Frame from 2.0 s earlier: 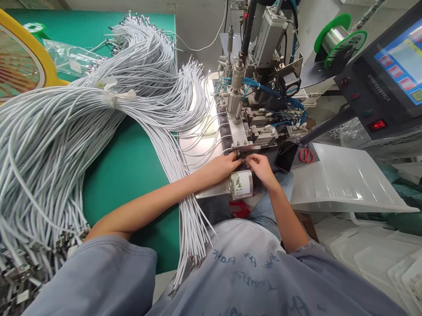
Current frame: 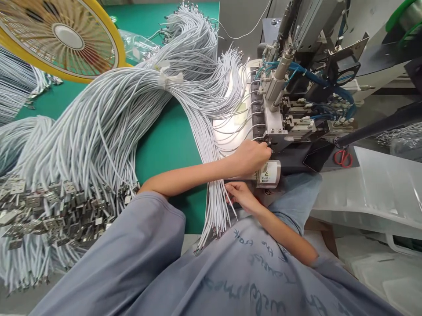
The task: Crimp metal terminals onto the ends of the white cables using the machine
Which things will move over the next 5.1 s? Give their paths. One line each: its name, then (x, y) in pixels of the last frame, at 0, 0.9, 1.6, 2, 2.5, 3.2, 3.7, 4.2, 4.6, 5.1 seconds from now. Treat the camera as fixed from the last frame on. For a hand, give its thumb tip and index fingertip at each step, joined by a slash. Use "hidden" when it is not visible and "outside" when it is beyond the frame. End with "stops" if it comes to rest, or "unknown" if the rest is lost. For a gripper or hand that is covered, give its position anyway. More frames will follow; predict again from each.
white cable: (228, 197) (284, 156) (283, 156) (282, 154) (281, 154) (281, 154) (280, 154) (282, 150) (276, 149) (271, 147)
left hand: (260, 154)/(261, 157) (278, 154)/(279, 160) (272, 155)/(279, 163) (276, 154)/(278, 162) (277, 156)/(272, 162) (279, 158)/(279, 163) (275, 157)/(275, 163) (278, 154)/(278, 159) (266, 152)/(269, 158) (262, 150)/(266, 153)
right hand: (223, 185)/(223, 192) (292, 155)/(286, 154) (285, 157)/(284, 163) (285, 153)/(281, 158) (287, 154)/(279, 160) (286, 150)/(278, 158) (284, 152)/(281, 151) (287, 148)/(286, 151) (280, 149)/(279, 152) (274, 149)/(272, 150)

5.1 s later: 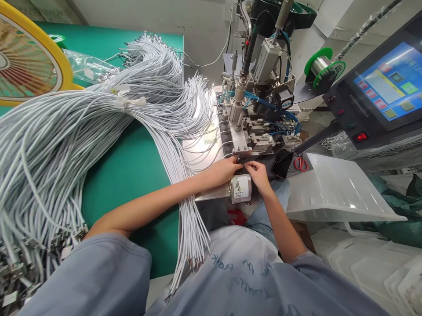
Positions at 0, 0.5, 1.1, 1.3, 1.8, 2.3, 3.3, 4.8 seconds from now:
white cable: (242, 164) (242, 165) (243, 166) (243, 166) (239, 166) (230, 157) hidden hidden
white cable: hidden hidden hidden hidden hidden hidden (247, 199) (252, 174)
left hand: (234, 168)/(239, 171) (232, 169)/(240, 168) (234, 169)/(241, 167) (235, 169)/(239, 167) (225, 168)/(223, 175) (221, 162)/(223, 164) (256, 188)/(253, 191) (241, 175)/(246, 179)
right hand: (245, 166)/(243, 167) (245, 165)/(244, 167) (244, 167)/(244, 167) (246, 163)/(246, 164) (242, 162)/(246, 168) (208, 209)/(206, 217) (238, 196)/(236, 198) (255, 174)/(254, 183)

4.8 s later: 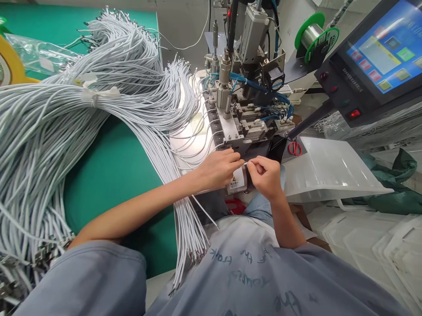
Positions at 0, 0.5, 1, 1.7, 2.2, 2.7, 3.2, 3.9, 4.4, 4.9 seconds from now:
white cable: (245, 163) (241, 160) (235, 155) (235, 155) (231, 156) (221, 147) hidden hidden hidden hidden
white cable: (204, 210) (204, 210) (204, 210) (204, 210) (204, 210) (204, 210) (239, 165) (242, 159) stops
left hand: (234, 166)/(239, 168) (237, 162)/(237, 170) (227, 158)/(228, 162) (225, 161)/(228, 161) (215, 161)/(217, 166) (213, 152)/(215, 153) (237, 165)/(235, 167) (236, 160)/(243, 165) (239, 162)/(241, 168) (235, 157)/(237, 162)
right hand: (248, 163)/(248, 172) (245, 155)/(241, 161) (238, 153)/(237, 156) (237, 153)/(237, 156) (234, 152)/(238, 158) (207, 209)/(208, 212) (243, 166)/(243, 165) (245, 157)/(240, 160) (243, 156)/(240, 161) (244, 154)/(241, 164)

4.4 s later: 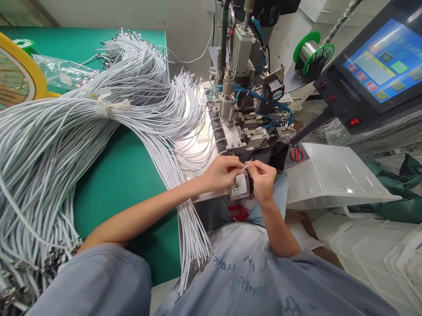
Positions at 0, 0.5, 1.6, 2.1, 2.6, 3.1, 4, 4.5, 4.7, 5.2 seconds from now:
white cable: (245, 167) (242, 166) (239, 161) (238, 161) (239, 162) (239, 162) (235, 162) (225, 155) (226, 155) hidden
white cable: hidden hidden hidden hidden hidden hidden hidden hidden (209, 213) (254, 179)
left hand: (242, 169)/(245, 174) (238, 164)/(240, 169) (227, 167)/(234, 166) (228, 167)/(235, 165) (229, 167)/(235, 165) (231, 167)/(236, 165) (220, 165)/(221, 171) (218, 158)/(219, 161) (218, 159)/(221, 164) (250, 180)/(252, 180)
right hand: (247, 163)/(243, 167) (247, 161)/(245, 171) (241, 161)/(240, 164) (240, 160)/(240, 163) (240, 160)/(240, 162) (240, 159)/(241, 162) (241, 158)/(244, 164) (199, 217)/(199, 222) (207, 211)/(207, 217) (253, 183)/(257, 177)

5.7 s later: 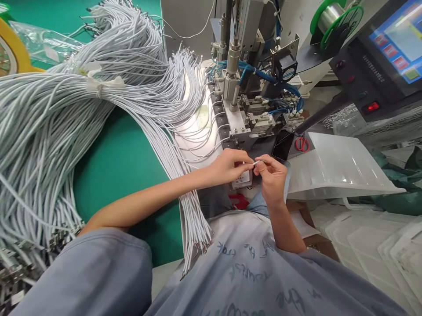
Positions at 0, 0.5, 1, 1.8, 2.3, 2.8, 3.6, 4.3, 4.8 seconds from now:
white cable: (255, 163) (254, 160) (251, 161) (245, 154) (240, 150) (241, 149) (241, 148) (236, 151) (227, 141)
left hand: (255, 165)/(255, 172) (247, 162)/(246, 167) (250, 161)/(246, 168) (239, 157)/(240, 162) (229, 153)/(232, 156) (231, 155)/(236, 154) (233, 154)/(235, 154) (222, 155)/(223, 160) (219, 148)/(221, 150)
right hand: (256, 161)/(252, 161) (254, 163)/(251, 166) (255, 159)/(248, 162) (251, 150)/(246, 153) (244, 148)/(243, 151) (242, 148)/(243, 150) (243, 148)/(244, 150) (250, 144)/(253, 153) (197, 203)/(198, 207)

